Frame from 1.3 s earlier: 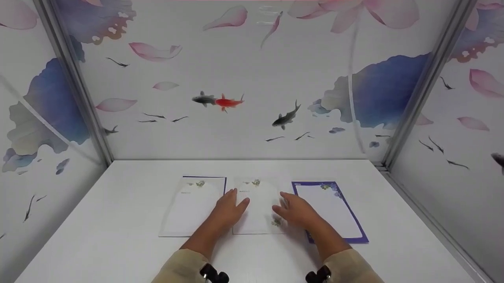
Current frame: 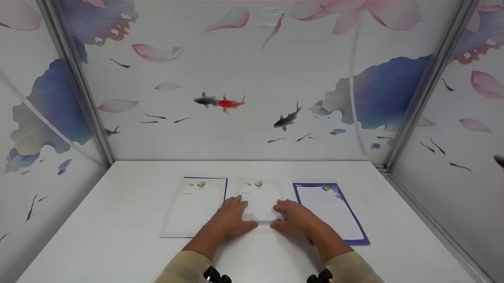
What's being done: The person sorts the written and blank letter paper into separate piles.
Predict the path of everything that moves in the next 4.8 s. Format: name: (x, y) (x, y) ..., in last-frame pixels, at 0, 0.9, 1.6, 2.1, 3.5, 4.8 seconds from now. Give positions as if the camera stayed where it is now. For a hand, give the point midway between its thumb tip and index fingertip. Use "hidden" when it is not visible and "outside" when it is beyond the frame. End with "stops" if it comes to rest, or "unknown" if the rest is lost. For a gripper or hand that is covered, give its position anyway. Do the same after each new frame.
white floral letter paper with writing: (261, 204) (261, 204) (258, 200) (237, 193) (198, 205) (196, 206)
left hand: (256, 212) (253, 211) (240, 197) (216, 191) (177, 199) (247, 183)
right hand: (275, 215) (279, 216) (286, 201) (266, 197) (224, 208) (295, 186)

